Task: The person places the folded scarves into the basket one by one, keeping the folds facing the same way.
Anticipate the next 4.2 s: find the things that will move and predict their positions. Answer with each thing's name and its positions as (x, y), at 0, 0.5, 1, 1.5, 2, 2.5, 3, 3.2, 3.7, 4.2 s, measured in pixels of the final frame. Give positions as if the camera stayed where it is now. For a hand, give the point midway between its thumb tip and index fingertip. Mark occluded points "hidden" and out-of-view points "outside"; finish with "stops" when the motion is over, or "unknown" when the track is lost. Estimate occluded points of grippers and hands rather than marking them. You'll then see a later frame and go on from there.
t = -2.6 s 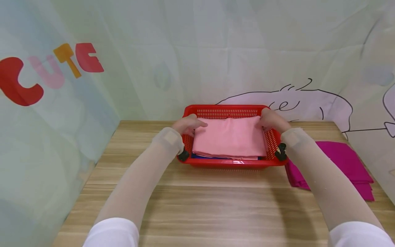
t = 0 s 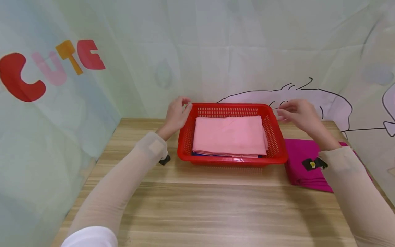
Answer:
left hand: (184, 103) (176, 106) (174, 110) (176, 116) (178, 116) stops
right hand: (269, 112) (278, 119) (284, 130) (287, 144) (288, 160) (286, 174) (284, 178) (284, 179) (285, 180) (288, 179)

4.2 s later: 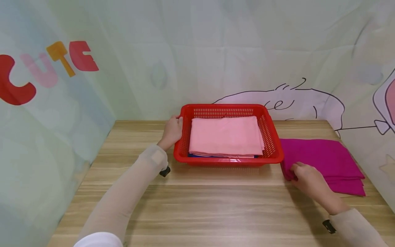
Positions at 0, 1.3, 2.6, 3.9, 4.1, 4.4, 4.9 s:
magenta folded scarf: (320, 163) (320, 163) (320, 168) (319, 174) (318, 175) (318, 177) (318, 178)
right hand: (284, 178) (284, 179) (285, 187) (286, 194) (286, 195) (286, 197) (286, 200)

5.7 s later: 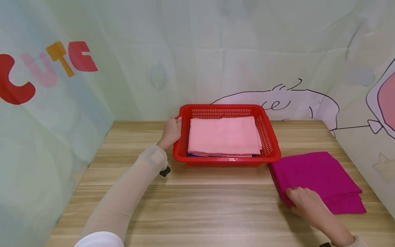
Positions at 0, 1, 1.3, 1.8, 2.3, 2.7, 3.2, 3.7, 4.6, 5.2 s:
magenta folded scarf: (314, 180) (313, 185) (313, 185) (313, 186) (313, 185) (313, 186) (313, 186) (309, 189) (305, 192) (302, 193)
right hand: (284, 203) (283, 209) (282, 210) (279, 208) (280, 208) (281, 207) (278, 207) (273, 209) (267, 211) (263, 211)

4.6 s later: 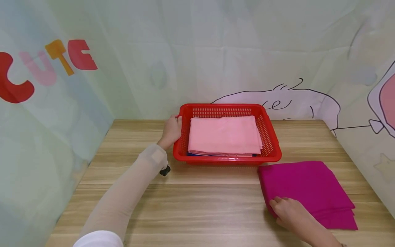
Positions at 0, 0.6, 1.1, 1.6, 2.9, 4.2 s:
magenta folded scarf: (305, 192) (302, 193) (299, 195) (296, 196) (293, 197) (288, 199)
right hand: (267, 211) (263, 211) (259, 212) (256, 211) (251, 213) (246, 218)

